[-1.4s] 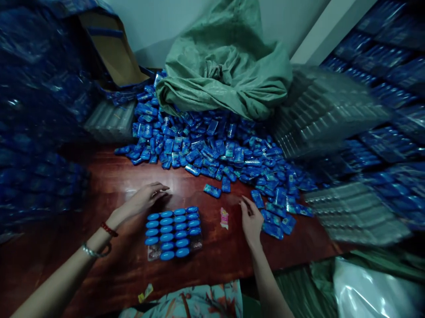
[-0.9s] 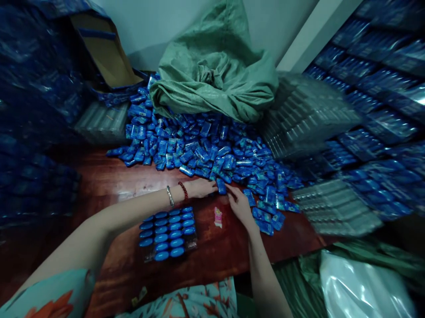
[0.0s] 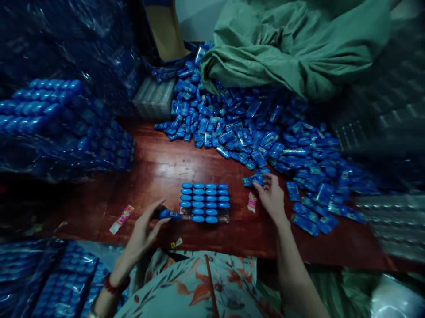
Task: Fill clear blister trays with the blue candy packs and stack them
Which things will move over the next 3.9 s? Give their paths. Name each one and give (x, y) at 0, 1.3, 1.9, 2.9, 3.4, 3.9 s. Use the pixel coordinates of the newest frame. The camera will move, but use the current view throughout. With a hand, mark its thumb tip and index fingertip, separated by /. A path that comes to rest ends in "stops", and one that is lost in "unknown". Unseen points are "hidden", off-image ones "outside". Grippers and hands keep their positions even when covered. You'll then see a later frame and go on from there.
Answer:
blue candy pack: (169, 215) (183, 207) stops
blue candy pack: (253, 180) (223, 211) stops
blue candy pack: hidden (262, 173) (253, 194) (210, 234) (171, 224) (181, 220)
blue candy pack: hidden (270, 179) (262, 201) (257, 236) (244, 224) (243, 227)
left hand: (166, 217)/(167, 203) (178, 216)/(192, 207) (254, 231)/(268, 224) (211, 238)/(213, 230) (166, 229)/(168, 221) (170, 226)/(182, 217)
right hand: (254, 182)/(262, 176) (228, 220)/(217, 210) (257, 205)/(256, 190) (255, 232)/(256, 226) (247, 225)/(246, 217) (248, 228)/(247, 223)

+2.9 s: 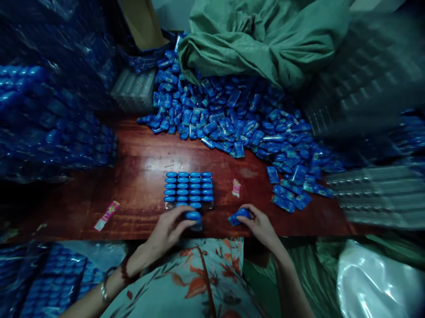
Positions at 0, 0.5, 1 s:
blue candy pack: (193, 216) (156, 213) (166, 208)
blue candy pack: (239, 216) (227, 206) (226, 209)
left hand: (195, 221)/(197, 214) (153, 218)/(154, 211) (156, 216)/(167, 205)
right hand: (238, 214)/(240, 209) (231, 207)/(231, 201) (232, 210)/(231, 206)

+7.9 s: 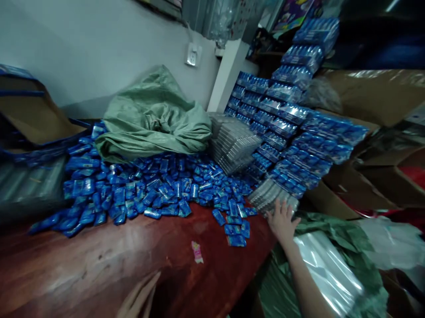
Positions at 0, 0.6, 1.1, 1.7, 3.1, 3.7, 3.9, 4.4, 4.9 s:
clear blister tray: hidden hidden hidden hidden (171, 262) (137, 308) (132, 315) (141, 305) (167, 247)
right hand: (268, 206)/(277, 197) (271, 206)/(277, 196) (281, 209)/(275, 199) (279, 209)/(276, 199) (183, 268)/(180, 263) (119, 307)/(125, 312) (117, 311)/(119, 317) (130, 289)/(132, 298) (140, 284)/(144, 284)

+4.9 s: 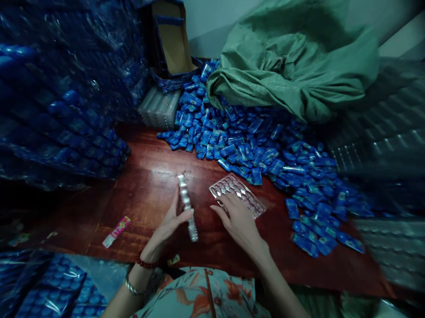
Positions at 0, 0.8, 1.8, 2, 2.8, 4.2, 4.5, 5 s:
clear blister tray: (237, 196) (235, 198) (235, 198) (235, 198) (222, 201) (220, 230) stops
clear blister tray: (189, 208) (196, 223) (210, 213) (207, 219) (154, 206) (149, 201) stops
clear blister tray: (187, 208) (193, 222) (174, 188) (175, 179) (164, 164) stops
blue candy pack: hidden hidden hidden hidden hidden hidden (238, 168) (250, 177)
left hand: (191, 209)/(180, 187) (195, 224)/(195, 199) (164, 184)/(161, 176) (163, 173)/(165, 166) (168, 197)/(167, 182) (205, 177)/(205, 175) (210, 192)/(204, 179) (204, 188)/(203, 181)
right hand: (215, 204)/(216, 206) (196, 208)/(197, 215) (206, 229)/(207, 234) (195, 238)/(195, 240) (220, 213)/(216, 200) (264, 192)/(258, 188) (237, 169)/(239, 163) (243, 174)/(247, 173)

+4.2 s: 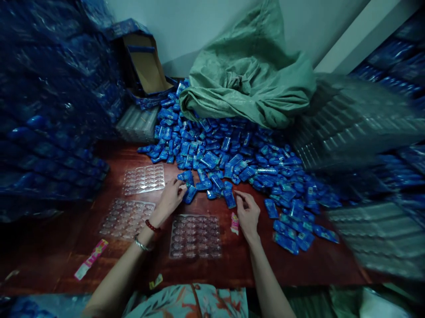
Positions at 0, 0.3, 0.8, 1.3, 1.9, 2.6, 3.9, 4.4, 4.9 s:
blue candy pack: (190, 194) (190, 194) (187, 194) (187, 214) hidden hidden (189, 217) stops
blue candy pack: hidden (217, 176) (227, 184) (211, 218) (203, 221) (201, 217) stops
blue candy pack: hidden hidden hidden hidden hidden hidden hidden (208, 195) (160, 205)
blue candy pack: hidden hidden hidden (216, 193) (216, 193) (216, 193) (223, 197) (222, 224) (204, 230)
left hand: (185, 187)/(185, 185) (192, 202)/(185, 189) (186, 199)/(184, 192) (183, 218)/(185, 213) (182, 225)/(195, 221) (181, 222)/(193, 220) (186, 181)/(187, 176) (209, 203)/(214, 190) (158, 209)/(157, 201)
right hand: (239, 196)/(234, 192) (214, 177)/(217, 170) (219, 181)/(223, 179) (215, 221)/(216, 215) (217, 230)/(201, 219) (208, 225)/(192, 220) (227, 200)/(228, 195) (226, 224)/(230, 217) (212, 236)/(206, 230)

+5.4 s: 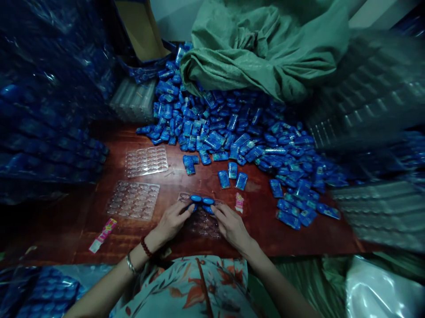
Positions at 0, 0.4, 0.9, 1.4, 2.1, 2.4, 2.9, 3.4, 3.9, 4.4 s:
blue candy pack: (191, 207) (194, 207) (192, 205) (193, 203) (195, 199) stops
blue candy pack: (209, 209) (208, 209) (204, 207) (206, 204) (209, 200) stops
blue candy pack: hidden hidden hidden hidden hidden hidden hidden hidden (235, 170) (218, 191)
left hand: (188, 211)/(197, 206) (189, 216)/(199, 212) (185, 213)/(197, 204) (216, 200)/(218, 182) (189, 183)/(192, 175) (189, 220)/(183, 200) (179, 216)/(173, 198) (171, 213)/(165, 196) (247, 187)/(253, 183) (215, 185)/(214, 174)
right hand: (220, 215)/(206, 207) (212, 214)/(203, 210) (209, 212)/(203, 199) (225, 203)/(225, 187) (250, 184)/(253, 176) (223, 219)/(226, 202) (275, 163)/(282, 158) (252, 187)/(253, 177) (281, 181)/(278, 174) (259, 169)/(252, 159)

